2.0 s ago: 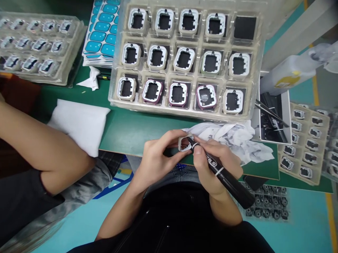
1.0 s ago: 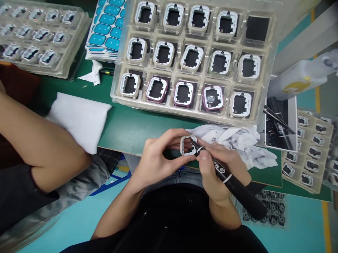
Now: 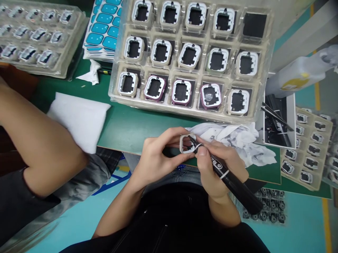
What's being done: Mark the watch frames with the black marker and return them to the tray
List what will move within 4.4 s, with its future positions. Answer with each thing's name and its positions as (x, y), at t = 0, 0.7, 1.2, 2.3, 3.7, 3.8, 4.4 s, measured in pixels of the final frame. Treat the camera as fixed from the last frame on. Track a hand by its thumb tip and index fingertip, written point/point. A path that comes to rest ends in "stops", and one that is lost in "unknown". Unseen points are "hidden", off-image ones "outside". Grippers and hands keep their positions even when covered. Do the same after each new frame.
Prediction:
white watch frame: (187, 143) (187, 143) (187, 142) (185, 144) (151, 168) (147, 167) (162, 150)
black marker: (226, 175) (227, 175) (223, 169) (222, 177) (172, 139) (166, 137) (165, 120)
left hand: (198, 157)/(191, 135) (198, 159)/(192, 134) (197, 159)/(188, 133) (192, 152)/(189, 136) (145, 205)/(161, 152) (143, 202)/(159, 150) (165, 181)/(165, 137)
right hand: (197, 147)/(199, 147) (198, 150)/(203, 147) (200, 146)/(198, 136) (194, 147)/(195, 147) (187, 166)/(199, 155) (192, 166)/(203, 158) (209, 148)/(206, 137)

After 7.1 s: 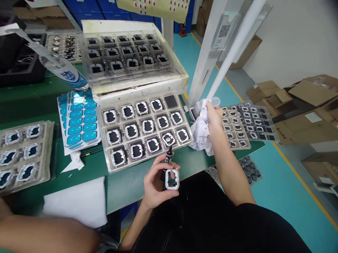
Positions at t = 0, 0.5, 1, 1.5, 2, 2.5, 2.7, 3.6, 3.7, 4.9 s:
white watch frame: (172, 179) (173, 177) (172, 171) (174, 163) (178, 159) (180, 156) (180, 155) (179, 156) (179, 157) (182, 161)
black marker: (167, 160) (167, 160) (161, 160) (162, 160) (165, 147) (169, 141) (169, 141) (168, 143) (167, 144) (171, 149)
stained white wiping cloth: (201, 131) (202, 131) (204, 136) (195, 151) (193, 152) (196, 152) (196, 151) (200, 151) (203, 150) (203, 153)
left hand: (179, 198)/(172, 168) (180, 195)/(172, 167) (181, 180)/(169, 164) (183, 169)/(171, 157) (186, 164)/(174, 152) (189, 161)/(177, 149) (189, 161)/(177, 148) (188, 161)/(176, 150) (188, 161)/(175, 150) (190, 164)/(179, 154)
right hand: (203, 100)/(206, 104) (203, 99)/(206, 103) (211, 107)/(217, 109) (204, 141)/(207, 140) (197, 151)/(206, 154) (201, 149)/(208, 156) (200, 150)/(207, 149) (208, 151)/(214, 148) (216, 148)/(219, 147) (210, 159)/(213, 163)

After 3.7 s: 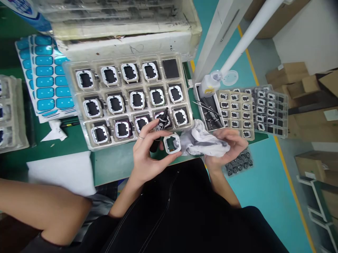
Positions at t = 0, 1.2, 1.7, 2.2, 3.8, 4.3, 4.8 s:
white watch frame: (172, 144) (176, 148) (176, 149) (177, 149) (183, 155) (181, 154) (181, 152)
black marker: (160, 127) (165, 134) (164, 134) (166, 134) (173, 137) stops
stained white wiping cloth: (203, 141) (201, 143) (199, 142) (201, 143) (208, 114) (206, 111) (207, 111)
left hand: (182, 150)/(169, 136) (185, 154)/(174, 140) (185, 154)/(174, 141) (186, 154)/(175, 141) (188, 161)/(181, 146) stops
right hand: (220, 141)/(224, 140) (209, 150)/(211, 155) (209, 149)/(214, 156) (211, 146)/(218, 145) (220, 72)/(221, 79) (216, 72)/(215, 77) (215, 72)/(217, 77)

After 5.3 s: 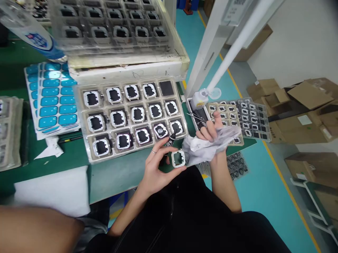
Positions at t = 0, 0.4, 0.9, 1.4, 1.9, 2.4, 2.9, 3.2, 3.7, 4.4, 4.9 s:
white watch frame: (178, 159) (180, 158) (180, 156) (180, 156) (180, 153) (177, 152) (175, 149) (176, 148) (175, 147) (176, 149) (177, 150)
black marker: (168, 144) (170, 143) (169, 142) (170, 140) (170, 138) (166, 138) (165, 133) (165, 132) (166, 134) stops
stained white wiping cloth: (209, 145) (205, 148) (201, 145) (199, 147) (197, 147) (193, 154) (190, 156) (189, 157) (185, 159) (191, 161) (187, 161)
left hand: (183, 164)/(176, 152) (185, 163)/(178, 151) (186, 163)/(178, 149) (186, 162)/(178, 149) (189, 161)/(178, 145) (186, 160)/(174, 144) (185, 157)/(172, 142) (186, 156)/(174, 140) (181, 152)/(177, 139) (186, 159)/(173, 141) (185, 158)/(175, 142)
right hand: (223, 123)/(208, 115) (235, 132)/(217, 131) (215, 126)/(216, 126) (209, 124)/(214, 130) (206, 127)/(210, 130) (195, 133)/(206, 140) unknown

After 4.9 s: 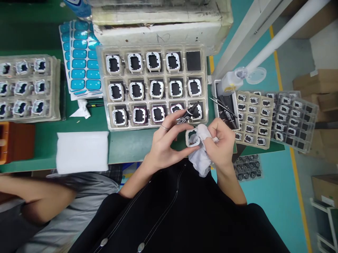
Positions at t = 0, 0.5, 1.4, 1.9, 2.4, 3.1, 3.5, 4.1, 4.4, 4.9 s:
white watch frame: (192, 138) (191, 139) (181, 142) (175, 145) (175, 141) (198, 59) (196, 62) stops
black marker: (183, 119) (182, 120) (167, 122) (159, 123) (159, 120) (189, 29) (175, 29) (156, 145) stops
stained white wiping cloth: (201, 152) (205, 141) (202, 140) (203, 141) (201, 140) (202, 141) (202, 139) (205, 140) stops
left hand: (200, 148)/(193, 128) (199, 152)/(190, 130) (188, 147)/(178, 133) (186, 159)/(169, 132) (186, 157)/(168, 129) (205, 81)/(193, 51) (193, 73)/(181, 50) (159, 149)/(164, 150) (158, 147)/(157, 149) (160, 146)/(159, 147)
right hand: (204, 135)/(216, 140) (221, 120)/(226, 138) (208, 133)/(206, 131) (203, 133)/(200, 129) (209, 133)/(206, 128) (214, 130)/(212, 128) (219, 134)/(217, 131) (263, 135)/(259, 132) (254, 125)/(250, 124) (251, 127)/(248, 127)

